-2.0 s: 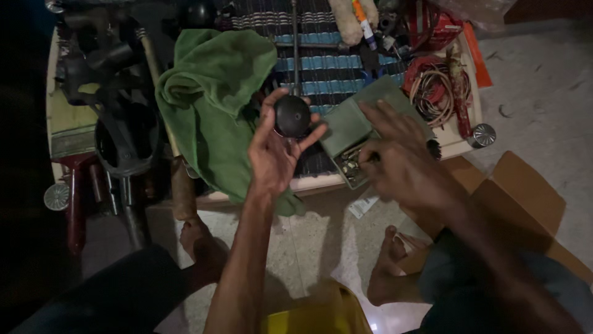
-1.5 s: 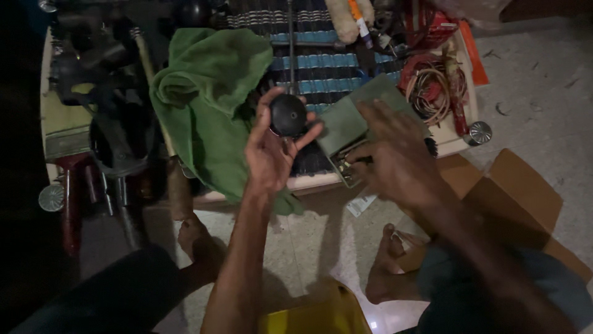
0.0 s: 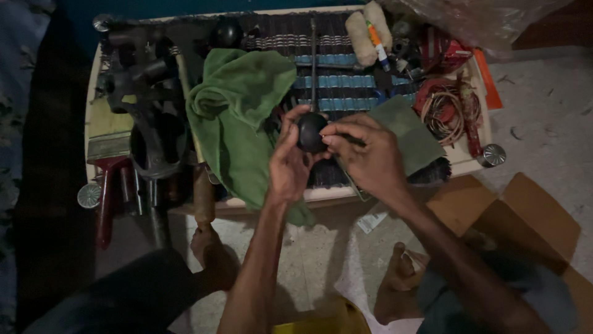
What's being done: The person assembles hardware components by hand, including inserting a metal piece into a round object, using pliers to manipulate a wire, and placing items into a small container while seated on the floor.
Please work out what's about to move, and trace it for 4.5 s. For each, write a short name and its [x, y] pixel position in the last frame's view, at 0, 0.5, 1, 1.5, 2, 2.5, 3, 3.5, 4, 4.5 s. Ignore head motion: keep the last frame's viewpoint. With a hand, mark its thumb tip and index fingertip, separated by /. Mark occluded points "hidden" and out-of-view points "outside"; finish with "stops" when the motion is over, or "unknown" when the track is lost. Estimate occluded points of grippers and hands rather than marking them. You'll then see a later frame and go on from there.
right hand: [331, 140]/[326, 132] [326, 144]/[325, 130] [373, 164]/[370, 155] [364, 191]/[357, 183] [383, 180]/[378, 164] [379, 183]/[376, 176] [378, 188]/[377, 181] [388, 184]/[390, 173] [402, 197]/[387, 173] [391, 186]/[371, 175]

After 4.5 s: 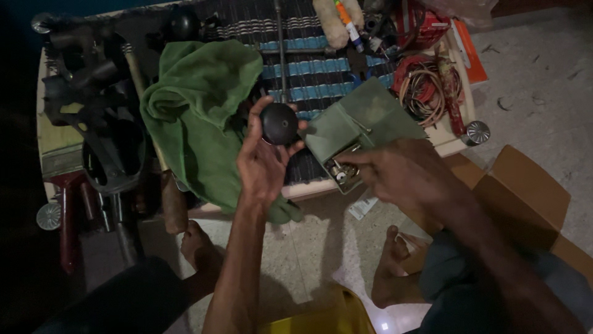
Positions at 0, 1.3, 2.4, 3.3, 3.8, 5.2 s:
right hand: [371, 173]/[351, 163] [355, 169]/[356, 163] [355, 148]/[346, 107] [346, 127]/[329, 114] [347, 132]/[333, 130] [306, 136]/[299, 120]

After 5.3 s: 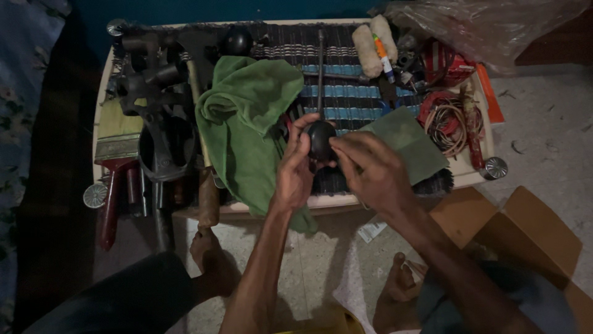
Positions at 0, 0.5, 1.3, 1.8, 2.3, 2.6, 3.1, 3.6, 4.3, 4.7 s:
left hand: [301, 133]/[315, 116] [305, 135]/[318, 117] [304, 134]/[319, 119] [304, 137]/[319, 119] [304, 135]/[319, 119] [307, 135]/[322, 119] [309, 138]/[323, 120] [308, 138]/[323, 119] [303, 137]/[325, 125] [303, 135]/[326, 126]
right hand: [337, 154]/[333, 140] [336, 151]/[338, 138] [337, 153]/[341, 137] [337, 154]/[340, 145] [335, 154]/[344, 142] [346, 158]/[346, 148] [340, 155]/[348, 154] [345, 160]/[355, 153] [346, 162]/[342, 149] [338, 158]/[342, 147]

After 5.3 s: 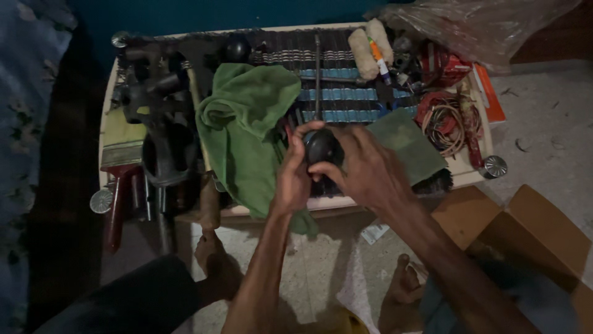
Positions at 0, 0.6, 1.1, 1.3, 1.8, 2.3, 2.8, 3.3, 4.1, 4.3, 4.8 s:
black round bell: [322, 148] [320, 147] [322, 148] [323, 148] [318, 148] [318, 153] [335, 145] hidden hidden hidden [275, 240]
green cloth: [247, 133] [247, 133] [247, 133] [247, 133] [247, 133] [247, 133] [247, 133] [297, 161] [300, 197] [288, 208] [435, 132]
left hand: [292, 134]/[319, 124] [293, 135]/[321, 125] [299, 138]/[322, 129] [304, 139]/[324, 129] [283, 133]/[315, 124] [283, 137]/[322, 134] [303, 147]/[326, 140] [301, 155]/[325, 150] [283, 181]/[309, 177] [272, 185]/[299, 181] [258, 213]/[284, 211]
right hand: [316, 171]/[336, 132] [344, 158]/[340, 148] [342, 161]/[343, 150] [336, 153]/[336, 149] [340, 159]/[343, 146] [337, 166]/[343, 166] [250, 152]/[258, 108] [409, 147]/[390, 129] [322, 195]/[320, 156] [349, 200]/[332, 174] [575, 92]/[555, 49]

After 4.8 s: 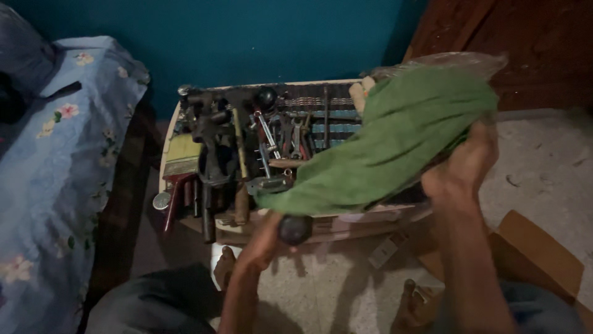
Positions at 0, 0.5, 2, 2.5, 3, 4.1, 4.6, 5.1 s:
black round bell: [295, 228] hidden [327, 164] stops
green cloth: [403, 135] [281, 159] [285, 172] stops
green plastic compartment box: [391, 159] [391, 159] [380, 165] [380, 164] [380, 163] [379, 164] [379, 161] [381, 167]
left hand: [283, 203]/[303, 208] [271, 161]/[279, 154] [313, 146]/[329, 151] stops
right hand: [478, 105]/[470, 84] [291, 154]/[291, 136] [403, 180]/[409, 174] [406, 192]/[405, 183] [393, 185]/[399, 159] [384, 190]/[386, 159] [379, 188]/[380, 159] [385, 194]/[397, 194]

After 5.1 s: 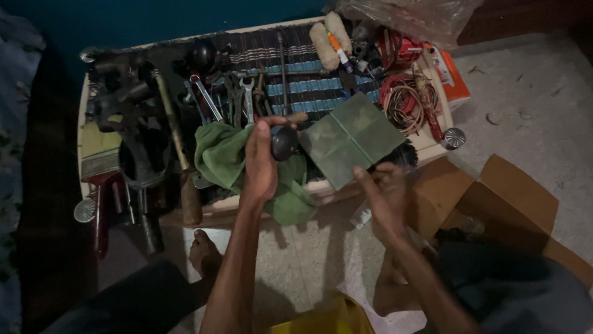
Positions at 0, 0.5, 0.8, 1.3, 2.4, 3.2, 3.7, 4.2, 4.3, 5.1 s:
green plastic compartment box: [352, 140] [356, 143] [352, 171] [329, 247] stops
blue-handled pliers: [347, 83] [347, 83] [347, 83] [347, 83] [344, 109] [264, 163] [268, 155] [276, 156] [276, 159] [289, 154]
left hand: [260, 123]/[285, 123] [268, 121]/[293, 128] [259, 120]/[287, 127] [266, 119]/[285, 115] [259, 120]/[297, 121] [254, 116]/[295, 122] [265, 116]/[302, 125] [261, 115]/[300, 122] [260, 114]/[299, 121] [279, 116]/[308, 132]
right hand: [359, 169]/[373, 167] [348, 177]/[351, 172] [362, 209]/[356, 199] [357, 265]/[347, 256] [350, 133]/[372, 105] [346, 157]/[327, 118] [351, 149]/[328, 113] [340, 163]/[327, 126] [336, 168]/[325, 129] [352, 157]/[333, 122]

